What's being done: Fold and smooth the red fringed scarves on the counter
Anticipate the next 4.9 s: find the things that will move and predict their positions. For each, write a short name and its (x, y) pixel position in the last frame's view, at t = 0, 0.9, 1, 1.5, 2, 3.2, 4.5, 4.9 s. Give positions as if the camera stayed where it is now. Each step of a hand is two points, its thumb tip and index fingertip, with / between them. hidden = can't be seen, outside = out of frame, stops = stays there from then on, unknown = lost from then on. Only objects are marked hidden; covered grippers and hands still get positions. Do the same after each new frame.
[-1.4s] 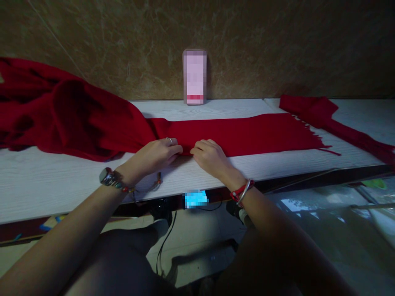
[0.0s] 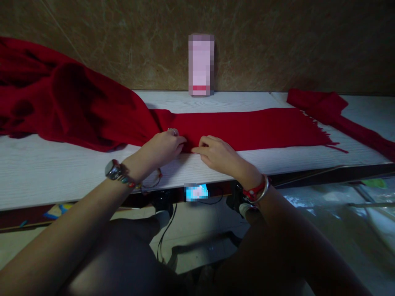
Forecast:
left hand: (180, 144)/(183, 143) (180, 142)/(190, 136) (180, 143)/(187, 135) (180, 140)/(186, 136) (180, 141)/(181, 135) (180, 140)/(181, 133) (180, 143)/(191, 130) (180, 141)/(188, 132)
right hand: (200, 152)/(191, 153) (199, 150)/(188, 152) (200, 149)/(188, 152) (202, 145)/(192, 147) (201, 139)/(192, 135) (201, 132)/(193, 127) (213, 142)/(209, 129) (245, 137)/(240, 127)

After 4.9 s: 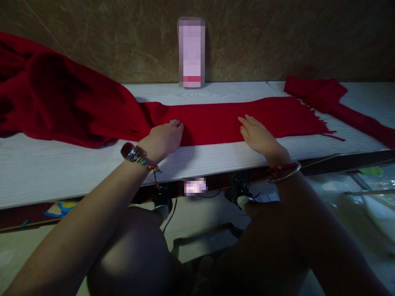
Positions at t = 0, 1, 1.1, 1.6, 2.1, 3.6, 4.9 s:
left hand: (173, 135)/(182, 126) (177, 136)/(179, 129) (175, 137)/(176, 130) (175, 139)/(172, 127) (175, 134)/(176, 127) (179, 130)/(180, 116) (190, 118)/(187, 109)
right hand: (240, 128)/(235, 118) (210, 134)/(203, 126) (210, 134)/(202, 126) (209, 134)/(203, 126) (209, 134)/(202, 126) (200, 132)/(194, 120) (214, 132)/(214, 120)

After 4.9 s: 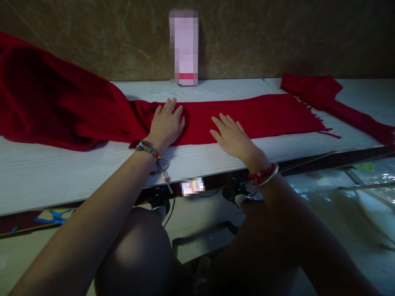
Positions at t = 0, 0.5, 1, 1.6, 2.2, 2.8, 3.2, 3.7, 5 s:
left hand: (184, 118)/(182, 108) (192, 122)/(188, 112) (192, 122)/(188, 112) (192, 124)/(187, 113) (192, 125)/(188, 115) (187, 146)/(191, 130) (165, 137)/(172, 137) (168, 138)/(174, 140) (164, 143)/(178, 142)
right hand: (210, 132)/(209, 119) (214, 132)/(213, 120) (229, 131)/(226, 120) (203, 129)/(202, 115) (266, 129)/(264, 118) (216, 142)/(206, 138) (200, 139)/(194, 142) (201, 134)/(197, 142) (211, 140)/(206, 146)

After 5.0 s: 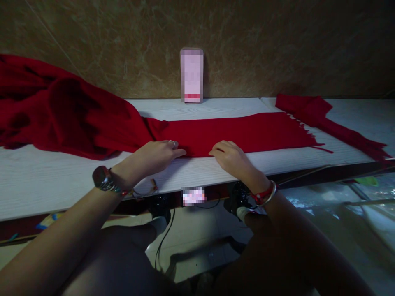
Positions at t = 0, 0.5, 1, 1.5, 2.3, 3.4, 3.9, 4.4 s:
left hand: (171, 154)/(183, 153) (195, 151)/(194, 150) (196, 148)/(193, 142) (191, 144)/(184, 134) (189, 141)/(184, 131) (191, 132)/(187, 124) (190, 133)/(187, 125) (186, 138)/(185, 129)
right hand: (214, 152)/(209, 157) (214, 154)/(203, 156) (214, 154)/(203, 156) (215, 154)/(203, 156) (215, 155)/(205, 157) (207, 142)/(205, 132) (201, 153)/(201, 137) (196, 155)/(199, 137)

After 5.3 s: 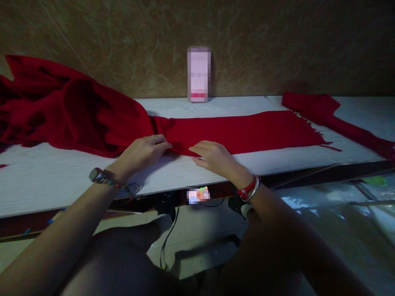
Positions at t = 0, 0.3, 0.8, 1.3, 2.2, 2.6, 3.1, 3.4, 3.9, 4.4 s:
left hand: (165, 148)/(170, 148) (162, 145)/(171, 148) (161, 148)/(165, 150) (162, 150)/(169, 152) (174, 152)/(178, 150) (171, 150)/(174, 147) (172, 150)/(180, 145) (173, 151)/(180, 147) (173, 152)/(183, 144) (173, 154)/(183, 145)
right hand: (193, 157)/(188, 153) (194, 146)/(191, 153) (196, 150)/(193, 156) (197, 148)/(195, 156) (202, 154)/(193, 156) (200, 150)/(191, 151) (197, 149)/(186, 148) (197, 144)/(185, 142) (192, 136)/(182, 135) (188, 135)/(175, 133)

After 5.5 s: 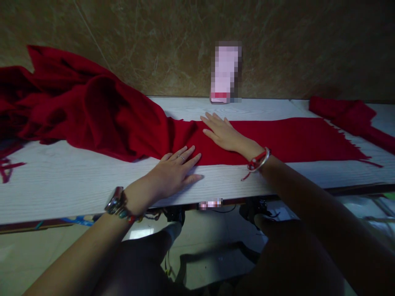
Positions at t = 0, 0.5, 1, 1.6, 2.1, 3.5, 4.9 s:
red fringed scarf: (212, 142) (214, 142) (217, 142) (220, 142) stops
left hand: (199, 175)/(199, 156) (195, 180)/(200, 164) (212, 152)/(205, 155) (212, 163)/(217, 158) (209, 156)/(211, 156) (211, 159)/(218, 160) (212, 158)/(212, 145)
right hand: (204, 133)/(199, 118) (211, 160)/(206, 144) (236, 146)/(233, 131) (233, 164)/(222, 160) (238, 161)/(223, 157) (239, 160)/(232, 167) (243, 156)/(231, 157)

